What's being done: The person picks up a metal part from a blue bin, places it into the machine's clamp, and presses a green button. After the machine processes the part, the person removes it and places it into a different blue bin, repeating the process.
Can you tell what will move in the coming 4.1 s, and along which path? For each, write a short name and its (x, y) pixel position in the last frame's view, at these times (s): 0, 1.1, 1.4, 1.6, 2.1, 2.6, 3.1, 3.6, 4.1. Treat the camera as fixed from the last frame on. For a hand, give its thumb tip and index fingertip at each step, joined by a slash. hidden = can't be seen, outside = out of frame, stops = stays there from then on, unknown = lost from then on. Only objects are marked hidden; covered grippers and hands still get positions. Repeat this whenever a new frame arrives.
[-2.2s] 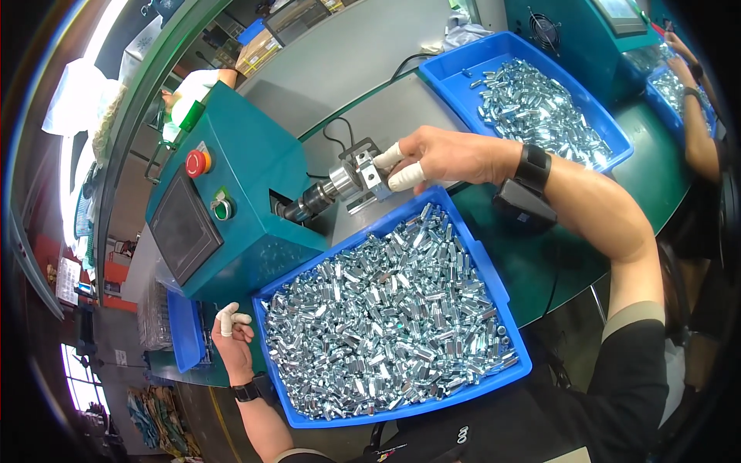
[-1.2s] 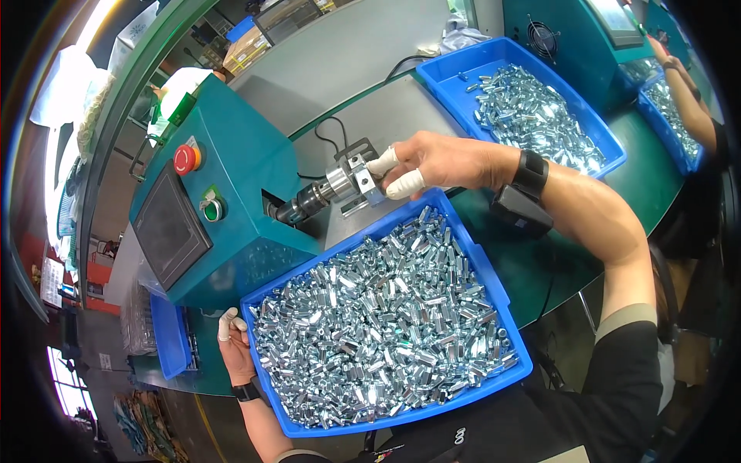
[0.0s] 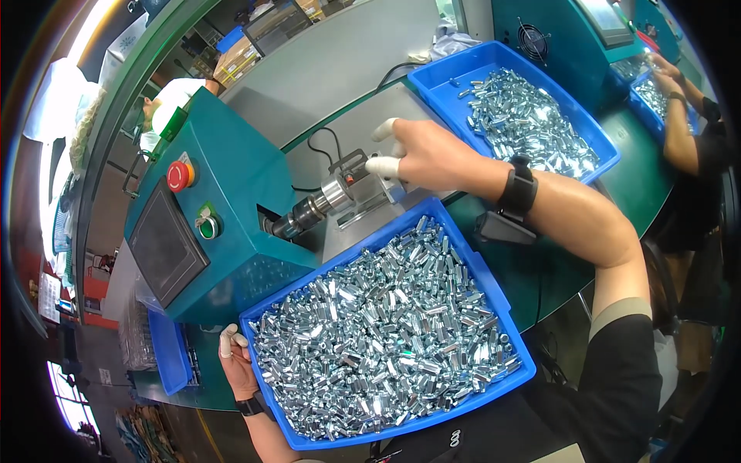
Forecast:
sliding metal clamp block: (388, 183) (395, 176) (395, 176) (395, 176) (395, 176) (382, 182) (365, 190) (360, 191) (359, 191)
small silver hex fitting: hidden hidden hidden (395, 161) (380, 165) (369, 181) (353, 189) stops
right hand: (375, 162)/(382, 142) (441, 235)/(442, 231) (434, 228)/(434, 224) (406, 169)/(398, 163) (397, 165)/(391, 154) (397, 198)/(389, 172) (391, 212)/(371, 188) (385, 205)/(367, 181) (388, 205)/(368, 184)

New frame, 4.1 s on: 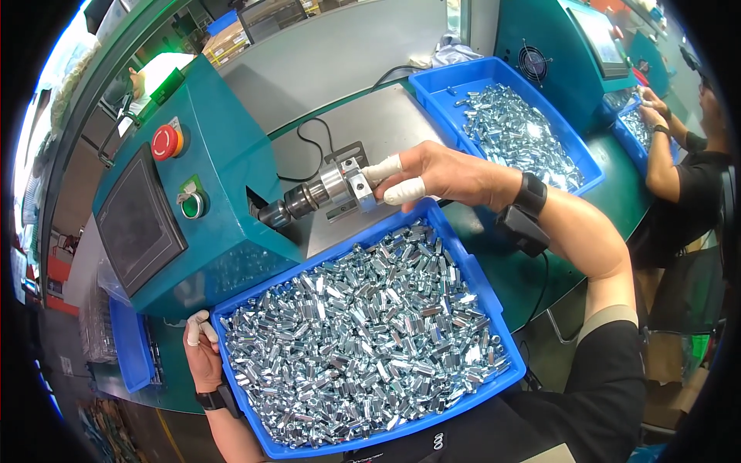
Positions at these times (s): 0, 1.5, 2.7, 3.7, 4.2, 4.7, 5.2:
sliding metal clamp block: (358, 185) (391, 176) (391, 176) (391, 176) (391, 176) (388, 175) (365, 184)
small silver hex fitting: hidden hidden hidden (389, 155) (383, 159) (380, 170) (355, 181)
right hand: (391, 201)/(366, 179) (477, 164)/(469, 147) (439, 257)/(424, 245) (400, 154)/(400, 143) (409, 161)/(397, 152) (411, 181)/(399, 159) (398, 196)/(376, 174)

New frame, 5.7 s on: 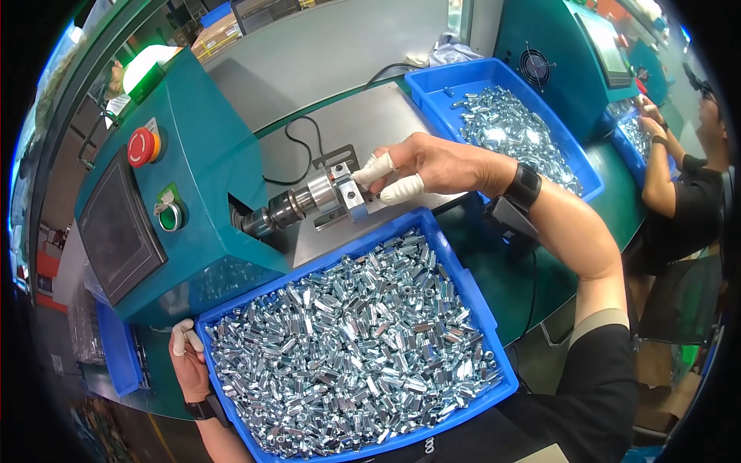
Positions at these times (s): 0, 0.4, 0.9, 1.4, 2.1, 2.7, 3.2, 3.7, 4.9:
sliding metal clamp block: (348, 192) (350, 194) (374, 184) (378, 182) (383, 180) (383, 180) (383, 180) (383, 180) (350, 193)
small silver hex fitting: hidden hidden hidden hidden hidden (388, 179) (376, 160) (373, 175) (339, 189)
right hand: (384, 202)/(356, 182) (383, 203)/(357, 186) (372, 159)/(373, 162) (348, 167)/(358, 153) (419, 242)/(409, 234) (410, 207)/(398, 195) (392, 160)/(385, 150) (397, 180)/(391, 159) (381, 201)/(361, 181)

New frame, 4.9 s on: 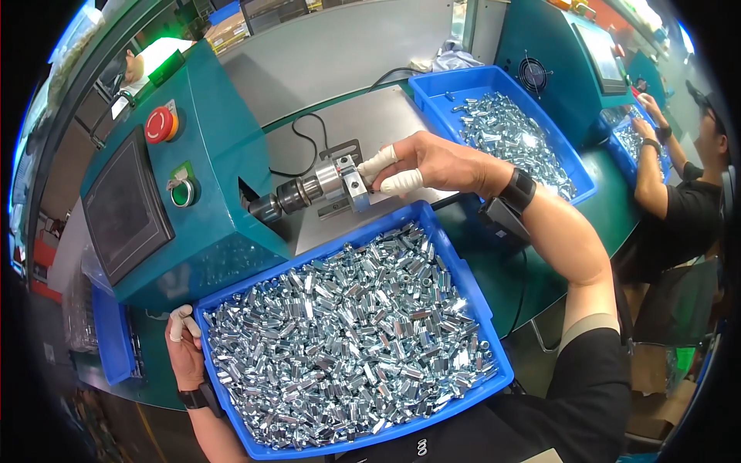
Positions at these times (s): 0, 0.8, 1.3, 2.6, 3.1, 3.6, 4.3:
sliding metal clamp block: (353, 184) (388, 174) (385, 175) (385, 175) (385, 175) (385, 175) (364, 179)
small silver hex fitting: hidden hidden hidden (384, 149) (380, 154) (375, 156) (350, 173)
right hand: (382, 191)/(364, 174) (390, 150)/(391, 153) (383, 144)/(386, 116) (398, 145)/(392, 136) (395, 154)/(390, 145) (397, 171)/(390, 155) (391, 186)/(373, 168)

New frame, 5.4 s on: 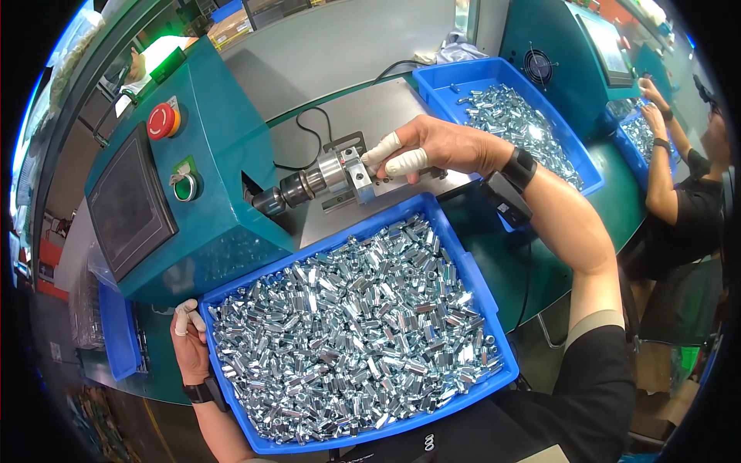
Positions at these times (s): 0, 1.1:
sliding metal clamp block: (358, 176) (397, 159)
right hand: (386, 173)/(366, 165) (492, 99)/(497, 78)

